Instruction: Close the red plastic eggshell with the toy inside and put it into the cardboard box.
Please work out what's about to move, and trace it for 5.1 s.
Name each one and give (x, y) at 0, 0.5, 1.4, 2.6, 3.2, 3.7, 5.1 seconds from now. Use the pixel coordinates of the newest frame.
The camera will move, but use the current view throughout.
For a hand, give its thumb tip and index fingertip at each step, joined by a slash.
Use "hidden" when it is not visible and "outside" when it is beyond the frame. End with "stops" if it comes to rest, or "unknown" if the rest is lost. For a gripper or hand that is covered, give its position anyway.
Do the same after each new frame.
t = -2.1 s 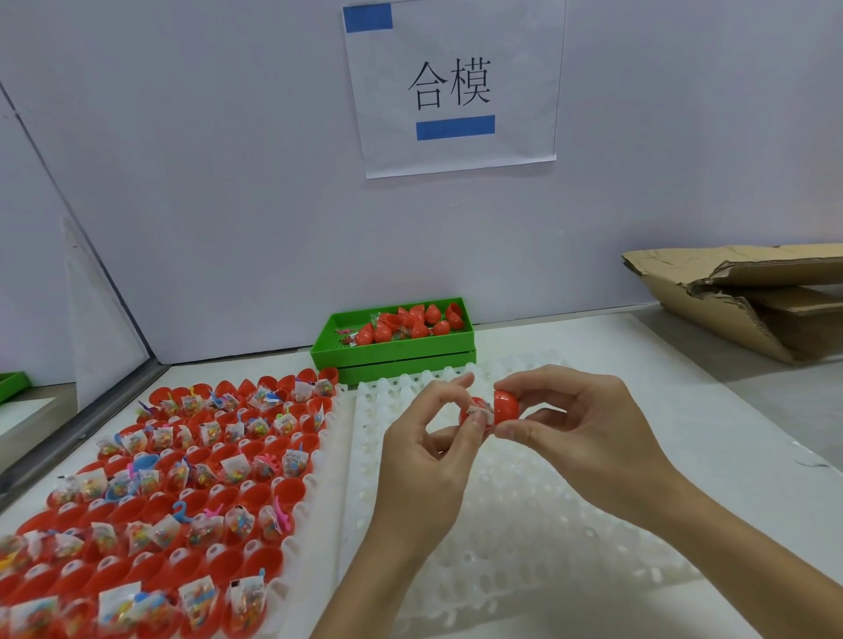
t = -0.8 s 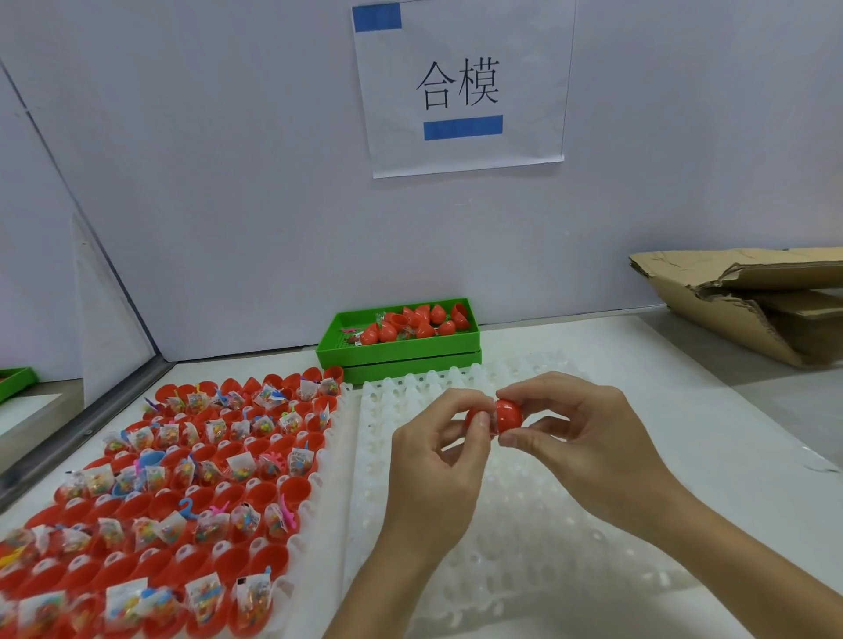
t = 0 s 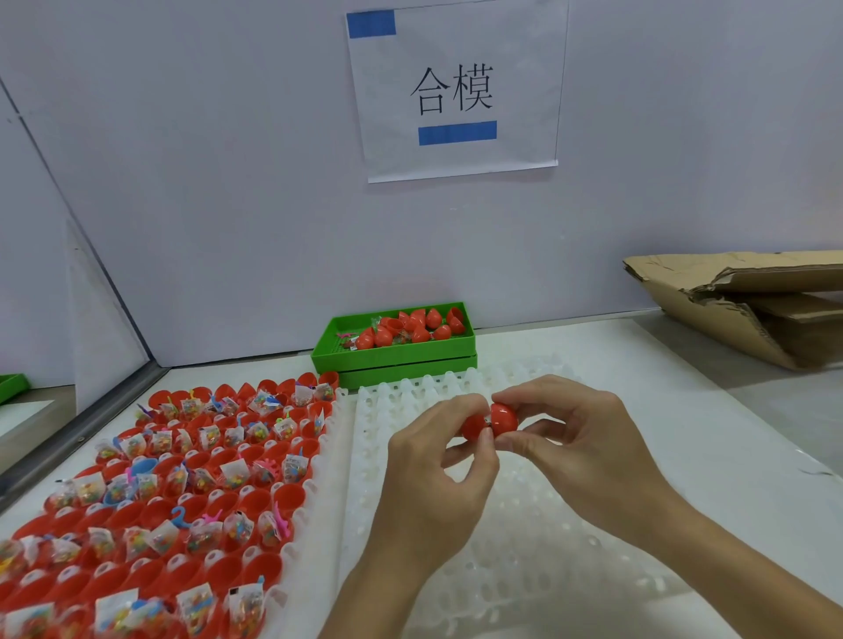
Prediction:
left hand: (488, 428)/(502, 409) (483, 426)/(490, 430) (488, 419)/(502, 412) (490, 431)/(503, 392) (486, 425)/(502, 401) (491, 426)/(486, 394) (493, 433)/(494, 393)

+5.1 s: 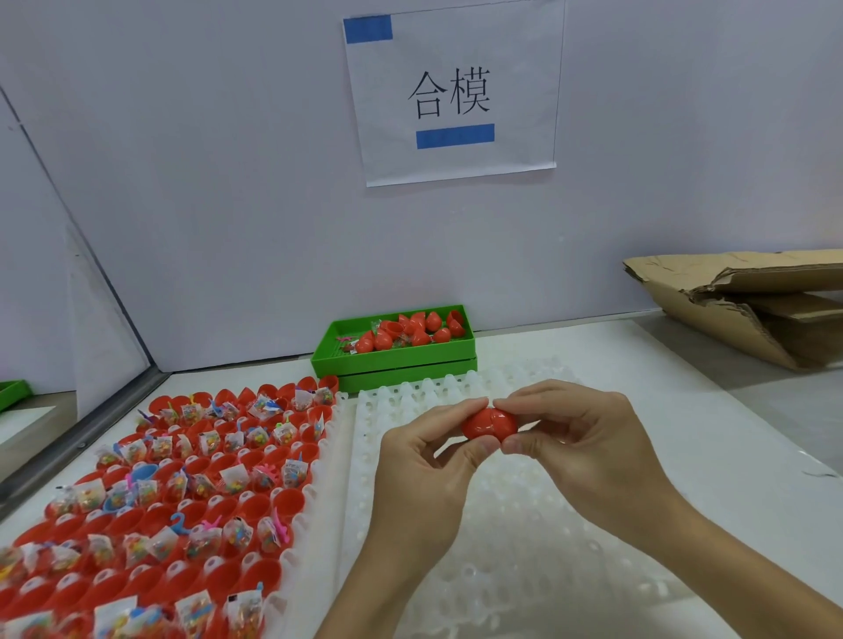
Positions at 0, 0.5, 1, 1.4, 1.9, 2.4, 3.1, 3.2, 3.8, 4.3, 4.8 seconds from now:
red plastic eggshell with toy: (489, 426) (489, 434) (483, 454) (466, 461) (464, 458) (471, 456) (478, 452) (478, 456) (481, 445) (484, 444) (466, 440)
left hand: (492, 437)/(492, 396) (499, 451)/(496, 406) (483, 454)/(493, 410) (480, 451)/(492, 413) (490, 445)/(492, 408) (517, 433)/(507, 399) (527, 446)/(484, 374) (514, 444)/(499, 386) (527, 436)/(494, 385) (519, 437)/(491, 385) (494, 420)/(477, 404)
right hand: (502, 444)/(492, 409) (508, 445)/(499, 423) (506, 454)/(492, 437) (497, 447)/(479, 425) (465, 457)/(468, 439) (482, 432)/(465, 412) (503, 414)/(477, 385) (508, 408)/(471, 389) (492, 423)/(462, 413) (484, 433)/(462, 410) (495, 423)/(486, 406)

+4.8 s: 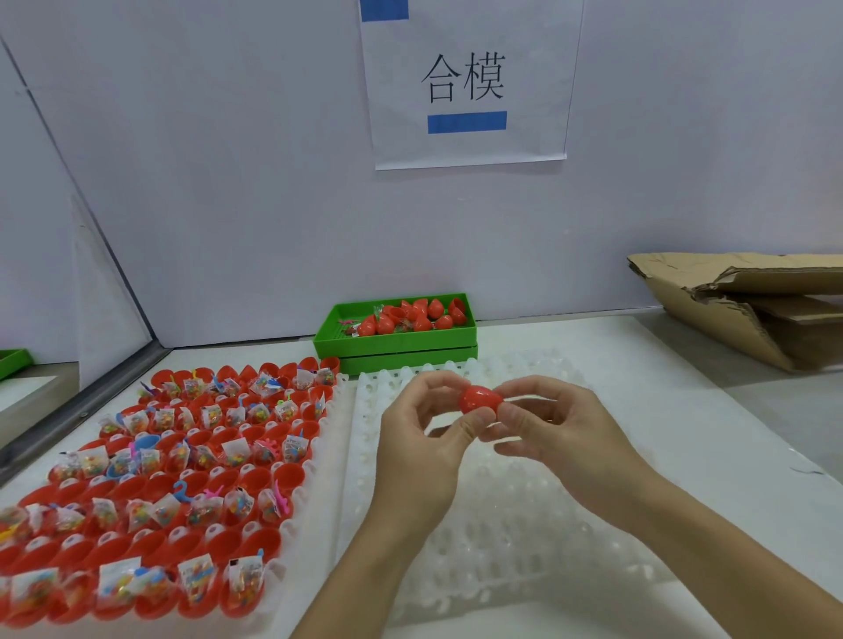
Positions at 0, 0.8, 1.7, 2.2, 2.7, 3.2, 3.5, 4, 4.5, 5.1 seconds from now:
red plastic eggshell with toy: (481, 402) (447, 407) (452, 398) (599, 265) (694, 258) outside outside hidden hidden hidden
empty white plastic egg tray: (501, 473) (501, 473) (501, 473) (501, 473) (501, 473) (501, 473) (504, 465) (587, 478) (663, 468) (673, 407)
left hand: (495, 404)/(478, 387) (473, 405)/(462, 380) (476, 393)/(464, 401) (441, 383)/(471, 388) (452, 386)/(477, 387) (421, 422)/(413, 399) (423, 423)/(416, 403) (415, 410)/(422, 401) (454, 435)/(457, 416) (459, 444)/(469, 424)
right hand: (495, 407)/(486, 390) (507, 403)/(494, 379) (468, 422)/(466, 387) (599, 274)/(596, 277) (680, 258)/(677, 255) (592, 393)/(585, 371) (590, 394)/(584, 377) (678, 397)/(667, 366) (524, 489)/(523, 406) (530, 441)/(550, 395)

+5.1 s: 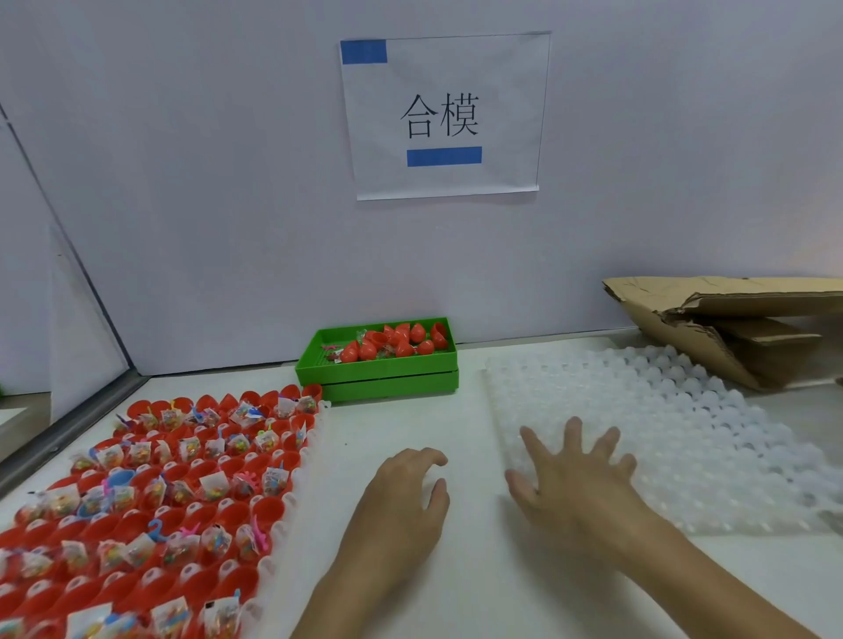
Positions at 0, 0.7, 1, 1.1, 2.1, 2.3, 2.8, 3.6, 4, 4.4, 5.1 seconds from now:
empty white plastic egg tray: (645, 428) (599, 376) stops
tray of open red eggshells with toys: (161, 509) (161, 509) (161, 509) (161, 509) (184, 508) (213, 513) (373, 503) (406, 498) stops
red plastic eggshell with purple toy: hidden hidden hidden hidden hidden hidden (272, 414) (272, 414) (272, 414) (270, 410) (351, 344)
left hand: (440, 472)/(450, 451) (435, 468)/(446, 451) (405, 441)/(415, 428) (383, 421)/(387, 409) (160, 436)/(87, 437) (179, 447)/(110, 443) (293, 434)/(244, 438) (267, 418)/(287, 409) (266, 418)/(288, 411) (267, 419)/(289, 412) (359, 385)/(338, 350)
right hand: (509, 466)/(528, 419) (510, 405)/(498, 395) (478, 461)/(457, 459) (472, 460)/(449, 461) (308, 464)/(307, 477) (337, 466)/(332, 486) (498, 462)/(488, 481) (376, 379)/(370, 387) (291, 380)/(280, 388) (305, 380)/(297, 392) (399, 319)/(390, 335)

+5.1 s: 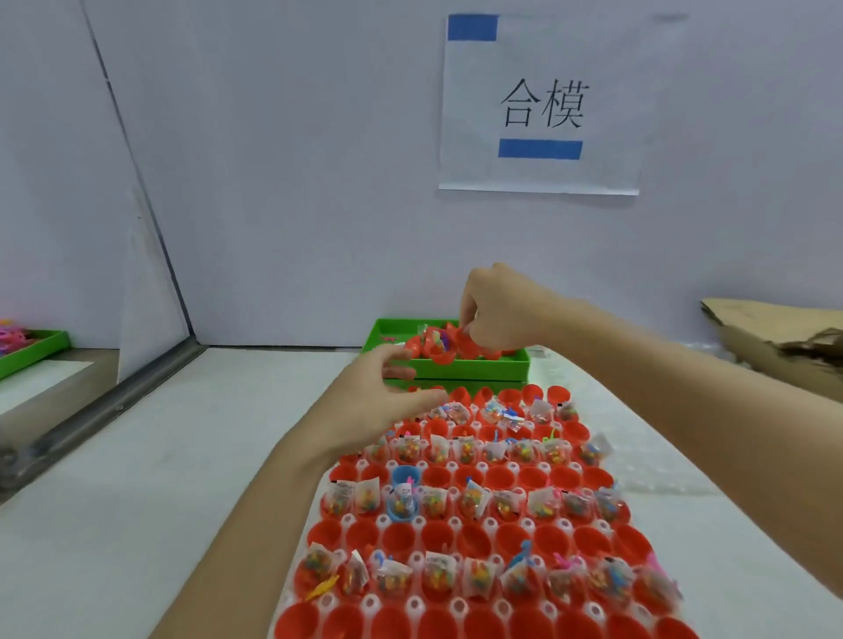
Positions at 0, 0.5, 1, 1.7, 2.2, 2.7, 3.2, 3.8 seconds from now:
red plastic eggshell with purple toy: (454, 347) (497, 400) (536, 438) (521, 458) (523, 455) (527, 455) (541, 441) (541, 444)
left hand: (446, 389)/(420, 347) (489, 416)/(475, 395) (517, 449)/(497, 423) (507, 470)/(507, 441) (513, 470)/(512, 440) (518, 469)/(512, 444) (521, 454)/(511, 435) (514, 454)/(509, 438)
right hand: (486, 321)/(472, 337) (507, 381)/(494, 398) (529, 406)/(523, 403) (502, 426)/(495, 434) (500, 422)/(494, 425) (500, 420)/(502, 430) (544, 379)/(524, 370) (517, 434)/(511, 411)

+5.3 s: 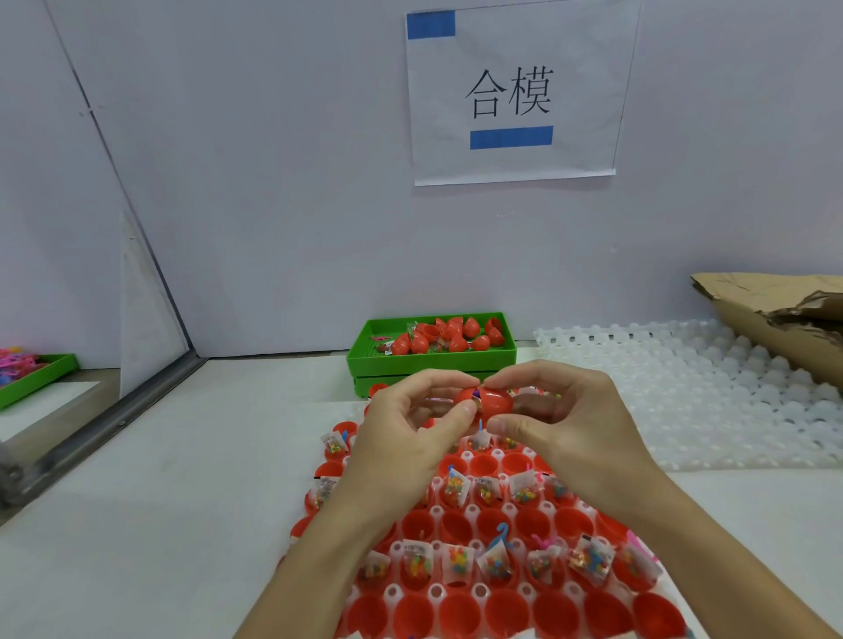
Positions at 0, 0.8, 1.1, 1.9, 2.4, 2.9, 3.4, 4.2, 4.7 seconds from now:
left hand: (472, 401)/(484, 385) (482, 407)/(496, 391) (485, 404)/(500, 390) (470, 423)/(483, 387) (470, 420)/(479, 373) (461, 424)/(482, 376) (469, 430)/(490, 424) (518, 420)/(499, 378) (523, 419)/(507, 372)
right hand: (483, 424)/(484, 385) (485, 413)/(488, 380) (485, 417)/(486, 385) (479, 417)/(478, 388) (483, 411)/(477, 381) (485, 411)/(476, 394) (492, 417)/(467, 402) (474, 403)/(448, 390) (483, 414)/(464, 378)

